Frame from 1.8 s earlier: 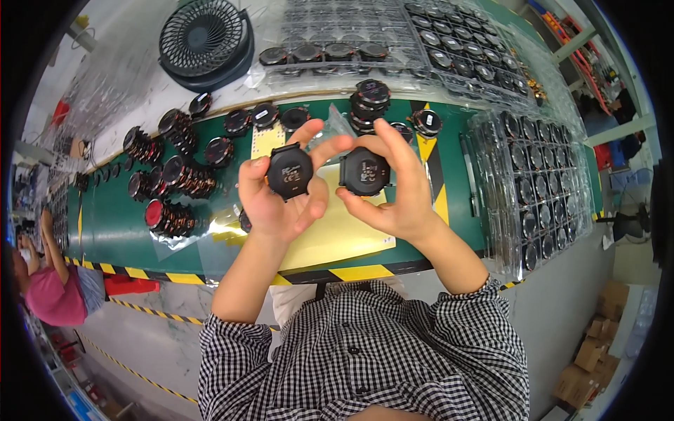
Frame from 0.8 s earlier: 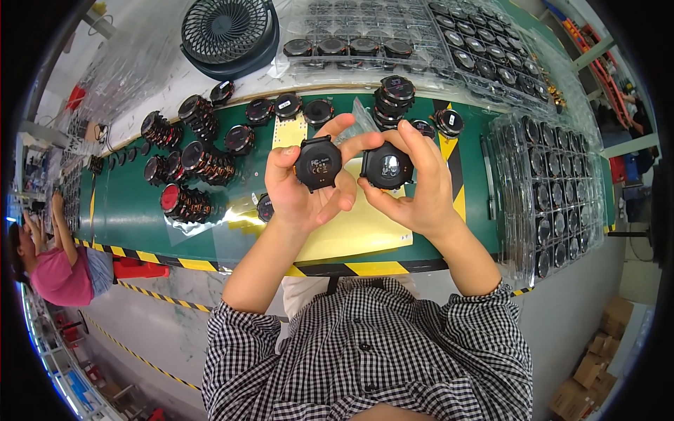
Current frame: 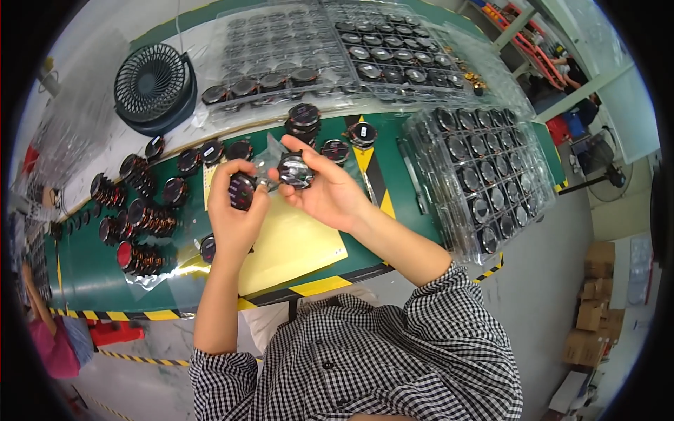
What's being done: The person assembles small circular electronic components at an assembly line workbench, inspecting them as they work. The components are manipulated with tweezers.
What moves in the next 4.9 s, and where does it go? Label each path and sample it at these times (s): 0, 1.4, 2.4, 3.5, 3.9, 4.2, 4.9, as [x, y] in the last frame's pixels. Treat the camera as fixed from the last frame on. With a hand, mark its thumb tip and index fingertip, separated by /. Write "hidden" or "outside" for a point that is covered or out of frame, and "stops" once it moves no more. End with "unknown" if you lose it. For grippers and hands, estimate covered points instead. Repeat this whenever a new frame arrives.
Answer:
round black smartwatch body: [242, 191] [246, 177] [247, 179] [270, 182] [270, 191] [273, 202] [273, 197]
round black smartwatch body: [296, 171] [303, 172] [303, 171] [308, 161] [283, 189] [286, 203] [274, 189]
left hand: [260, 187]/[249, 169] [240, 179]/[244, 150] [248, 171]/[245, 158] [254, 173]/[263, 157] [258, 188]/[272, 152] [256, 197]/[282, 151] [267, 191]/[261, 144]
right hand: [310, 151]/[285, 138] [318, 153]/[291, 146] [322, 152]/[291, 148] [291, 183]/[301, 132] [274, 223]/[278, 156] [277, 227]/[276, 168] [278, 216]/[278, 161]

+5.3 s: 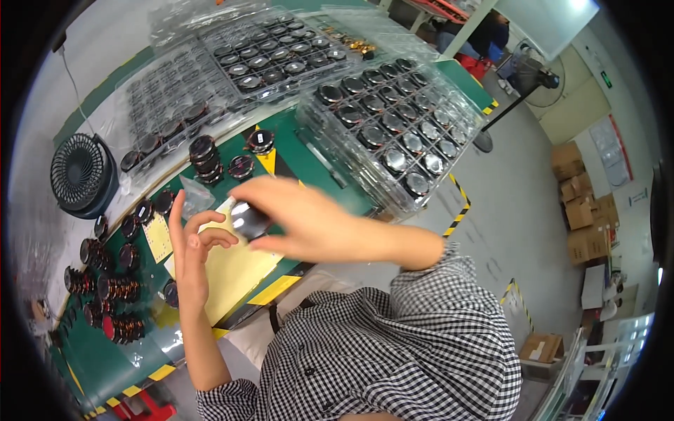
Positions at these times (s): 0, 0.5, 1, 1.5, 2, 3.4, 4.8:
round black smartwatch body: [250, 224] [439, 94] hidden hidden hidden hidden hidden
round black smartwatch body: [250, 217] [441, 91] [454, 107] hidden hidden hidden hidden
round black smartwatch body: [173, 293] [173, 293] [173, 293] [174, 291] [150, 273] [189, 231] [183, 231]
round black smartwatch body: [192, 276] [192, 276] [192, 276] [192, 276] [187, 234] [213, 217] [208, 215]
left hand: [191, 232]/[184, 193] [193, 224]/[184, 192] [194, 224]/[182, 190] [190, 304]/[151, 278] [168, 276]/[136, 258] [181, 227]/[183, 213] [183, 231]/[176, 213]
right hand: [260, 238]/[242, 188] [428, 94]/[440, 82] [446, 107]/[454, 94] [227, 283]/[196, 251] [202, 252]/[177, 219] [208, 207]/[201, 209] [211, 216]/[196, 200]

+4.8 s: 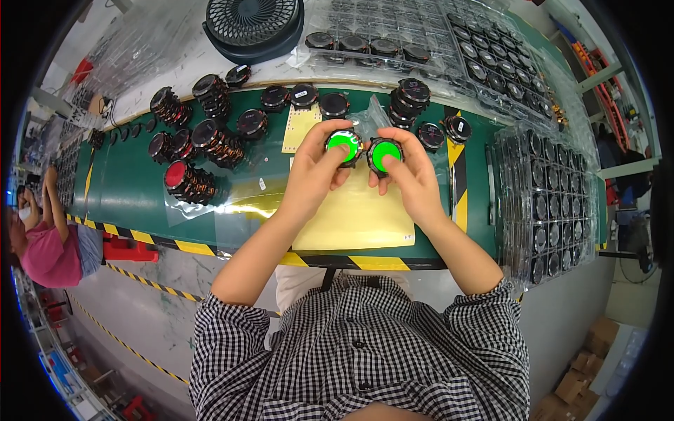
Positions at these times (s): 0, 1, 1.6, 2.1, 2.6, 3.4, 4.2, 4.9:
round black smartwatch body: [385, 157] [396, 141] [392, 138] [393, 136] [393, 136] [385, 140] stops
left hand: [346, 148]/[348, 126] [359, 162]/[345, 116] [348, 152]/[355, 119] [347, 151]/[353, 119] [348, 151]/[354, 119] [325, 147]/[344, 119] [349, 150]/[349, 120] [354, 159]/[345, 115]
right hand: [386, 160]/[379, 132] [382, 161]/[399, 118] [385, 156]/[396, 124] [385, 155]/[395, 121] [385, 155]/[396, 121] [401, 143]/[389, 116] [394, 147]/[388, 119] [382, 155]/[386, 119]

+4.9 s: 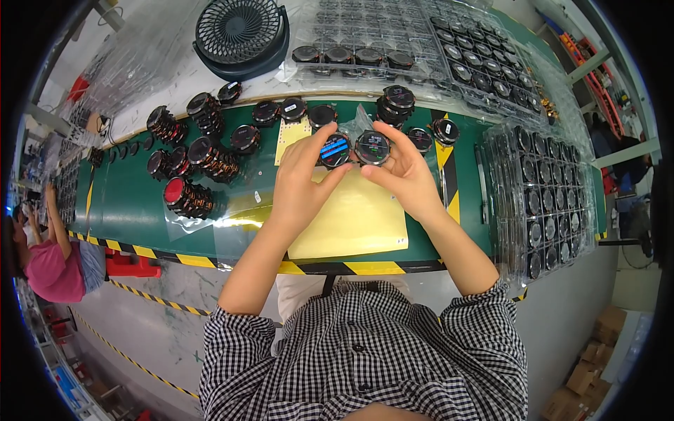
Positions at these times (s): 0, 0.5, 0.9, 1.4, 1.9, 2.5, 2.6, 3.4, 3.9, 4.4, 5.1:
round black smartwatch body: [334, 151] [334, 149] [335, 151] [331, 149] [368, 194] [337, 154] [341, 158] [331, 151] [327, 158] [331, 151] [326, 158]
round black smartwatch body: [372, 148] [378, 149] [379, 142] [377, 151] [377, 150] [375, 174] [357, 183] [375, 147] [375, 152] [376, 147] [371, 155]
left hand: [344, 168]/[332, 126] [345, 168]/[330, 124] [346, 168]/[333, 124] [346, 169]/[326, 126] [372, 215]/[379, 173] [344, 172]/[333, 129] [343, 173]/[336, 131] [350, 173]/[328, 125] [326, 154]/[332, 134] [345, 169]/[331, 130] [335, 158]/[332, 136]
right hand: [370, 162]/[372, 127] [367, 172]/[381, 124] [377, 156]/[380, 121] [362, 174]/[379, 131] [373, 169]/[383, 129] [363, 194]/[374, 149] [355, 204]/[359, 161] [367, 166]/[375, 124] [393, 140]/[373, 126] [368, 166]/[375, 127] [375, 155]/[367, 135]

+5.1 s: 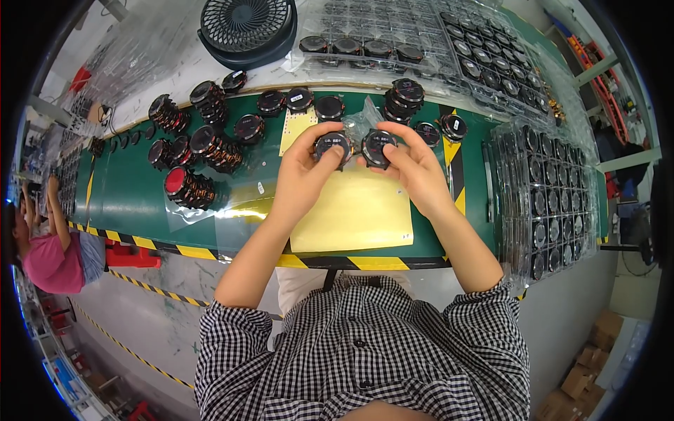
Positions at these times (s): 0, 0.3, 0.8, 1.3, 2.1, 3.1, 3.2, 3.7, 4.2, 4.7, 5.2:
round black smartwatch body: [333, 149] [342, 146] [337, 152] [335, 145] [337, 154] hidden hidden [334, 141] [346, 140] outside [291, 295]
round black smartwatch body: [379, 148] [378, 148] [379, 151] [378, 147] [381, 151] [379, 155] [494, 225] [391, 136] [388, 139] [403, 145] [457, 420]
left hand: [342, 150]/[340, 127] [343, 152]/[346, 133] [328, 143]/[343, 131] [344, 152]/[342, 126] [333, 151]/[344, 131] [112, 411]/outside unknown
right hand: [383, 149]/[376, 128] [382, 152]/[378, 131] [387, 148]/[376, 130] [381, 154]/[375, 134] [395, 148]/[377, 128] [375, 179]/[371, 127] [491, 259]/[493, 202] [401, 137]/[387, 111] [390, 142]/[391, 114] [400, 155]/[398, 136] outside

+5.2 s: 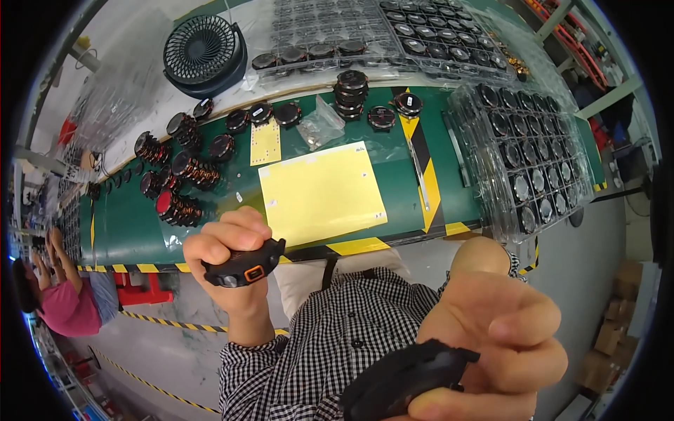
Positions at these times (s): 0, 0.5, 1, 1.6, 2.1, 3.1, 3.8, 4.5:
round black smartwatch body: [244, 264] [291, 387] [290, 130] [310, 145] [306, 154] [306, 149] [296, 137] [293, 134]
round black smartwatch body: [409, 381] [409, 319] [355, 131] [358, 133] [370, 142] [346, 137] [340, 124] [342, 120]
left hand: [238, 271]/[223, 261] [261, 371]/[263, 369] [296, 132]/[290, 104] [301, 137]/[315, 124] [289, 131]/[310, 132] [326, 149]/[313, 133] [318, 142]/[298, 116] [312, 141]/[293, 111]
right hand: outside/[421, 412] [372, 340]/[390, 359] [359, 132]/[359, 88] [367, 112]/[346, 113] [383, 104]/[358, 119] [364, 120]/[341, 115] [355, 121]/[338, 102] [360, 116]/[337, 100]

